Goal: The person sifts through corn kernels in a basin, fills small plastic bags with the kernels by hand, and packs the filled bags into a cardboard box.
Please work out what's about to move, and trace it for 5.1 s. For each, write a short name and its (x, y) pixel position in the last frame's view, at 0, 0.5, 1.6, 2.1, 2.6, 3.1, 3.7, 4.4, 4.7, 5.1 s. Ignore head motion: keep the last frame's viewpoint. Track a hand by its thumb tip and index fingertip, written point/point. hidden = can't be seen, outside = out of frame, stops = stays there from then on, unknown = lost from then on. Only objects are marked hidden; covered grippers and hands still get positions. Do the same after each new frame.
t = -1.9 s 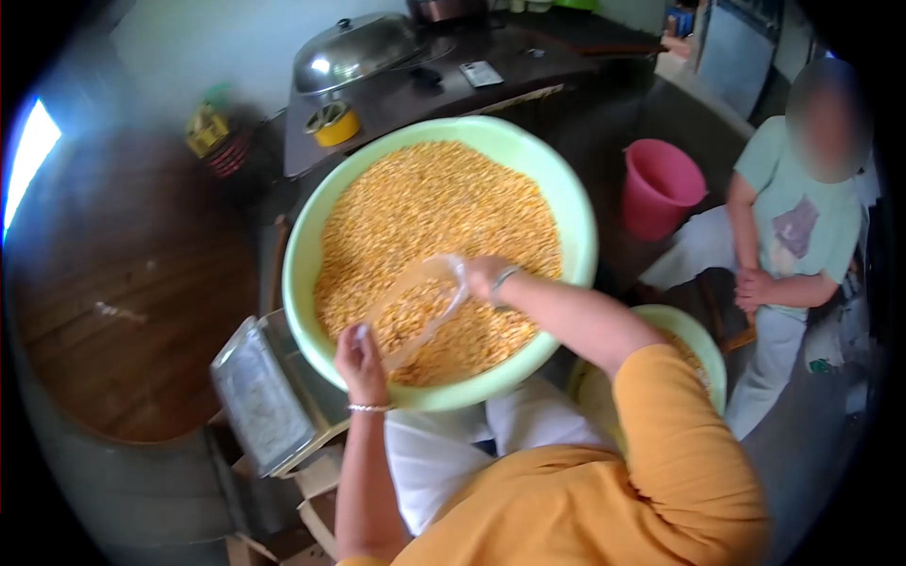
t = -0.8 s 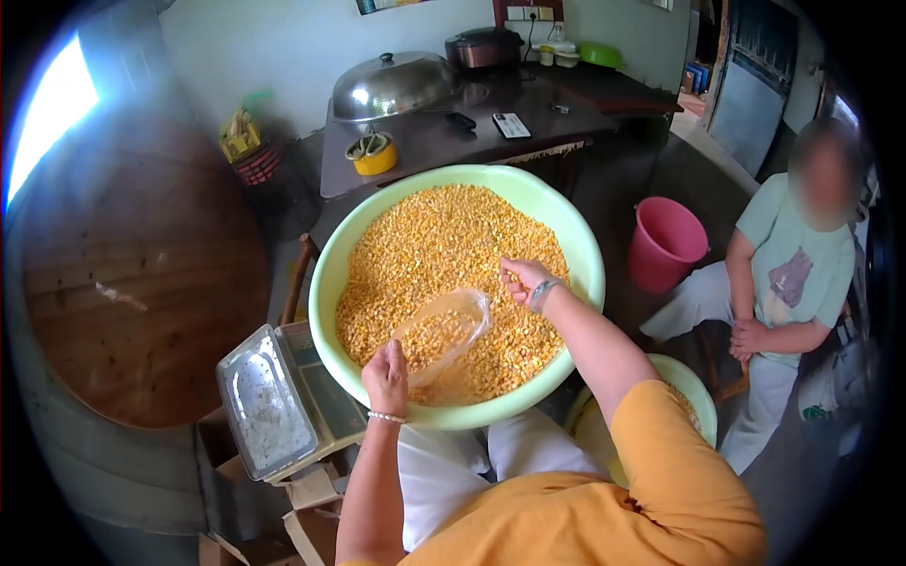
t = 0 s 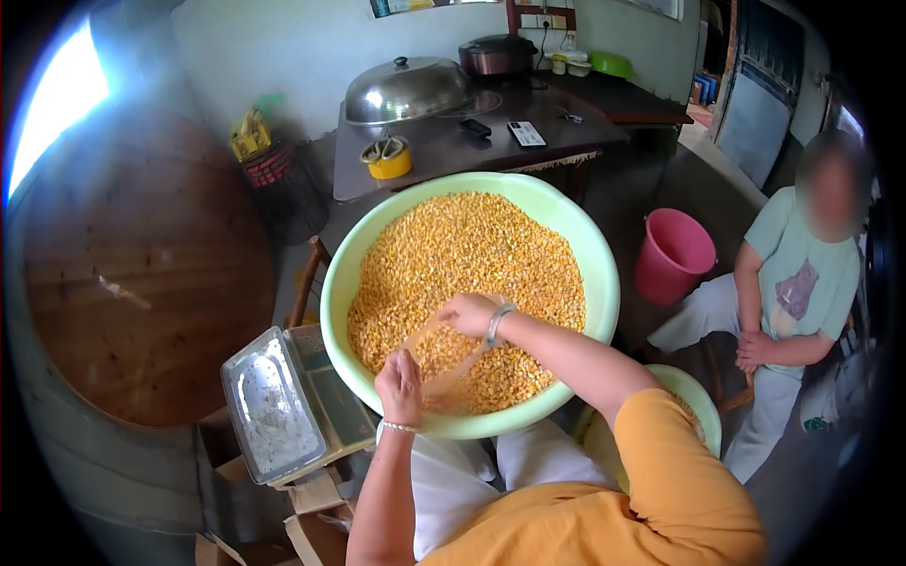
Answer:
left hand: (402, 349)/(412, 371) (405, 350)/(414, 365) (399, 352)/(399, 352) (398, 350)/(398, 351) (402, 354)/(401, 356) (415, 356)/(409, 362) (410, 353)/(406, 359) stops
right hand: (456, 322)/(442, 326) (470, 336)/(470, 346) (486, 310)/(493, 319) (424, 347)/(436, 348) (464, 367)/(461, 370) (488, 321)/(483, 325) (497, 325)/(504, 325) (499, 281)/(502, 295) (430, 336)/(438, 341) (443, 332)/(435, 335)

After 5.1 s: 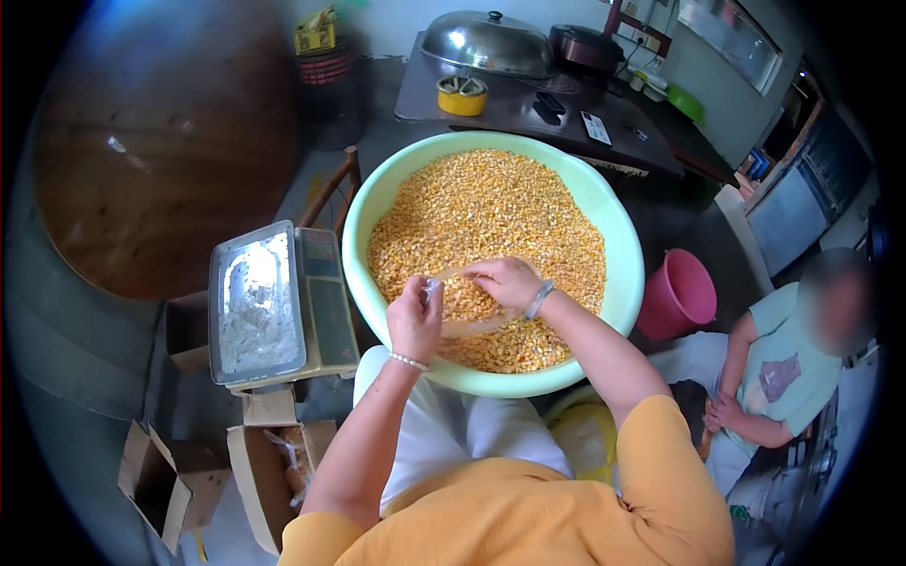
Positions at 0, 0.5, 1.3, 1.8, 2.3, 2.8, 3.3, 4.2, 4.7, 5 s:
clear plastic bag of corn kernels: (473, 303) (485, 294) (481, 297) (470, 303) (471, 302) (481, 294) (475, 292) (492, 290) (474, 306) (484, 301)
left hand: (439, 286)/(429, 288) (433, 286)/(430, 286) (435, 282)/(439, 285) (430, 284)/(430, 284) (430, 286)/(431, 285) (430, 288)/(435, 288) (459, 297)/(439, 271) (451, 286)/(445, 276) (433, 292)/(432, 284) (456, 312)/(445, 284)
right hand: (477, 278)/(468, 278) (538, 263)/(534, 263) (512, 274)/(514, 282) (456, 282)/(464, 289) (500, 249)/(494, 248) (535, 295)/(535, 296) (520, 283)/(521, 289) (526, 264)/(514, 274) (484, 282)/(477, 287) (511, 278)/(504, 284)

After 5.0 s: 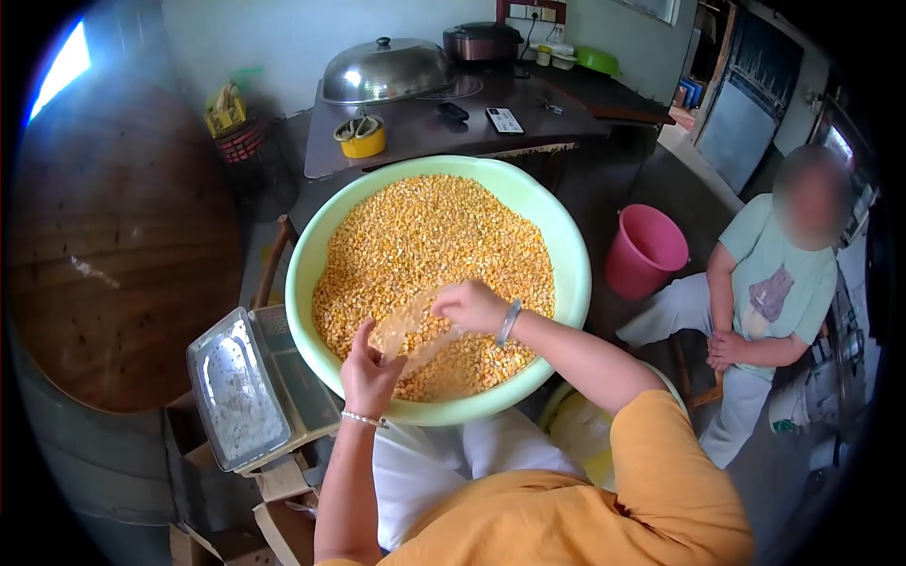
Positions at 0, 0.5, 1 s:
left hand: (395, 356)/(378, 332) (368, 340)/(364, 343) (359, 332)/(358, 335)
right hand: (438, 308)/(434, 315) (452, 307)/(447, 296) (462, 257)/(467, 269)

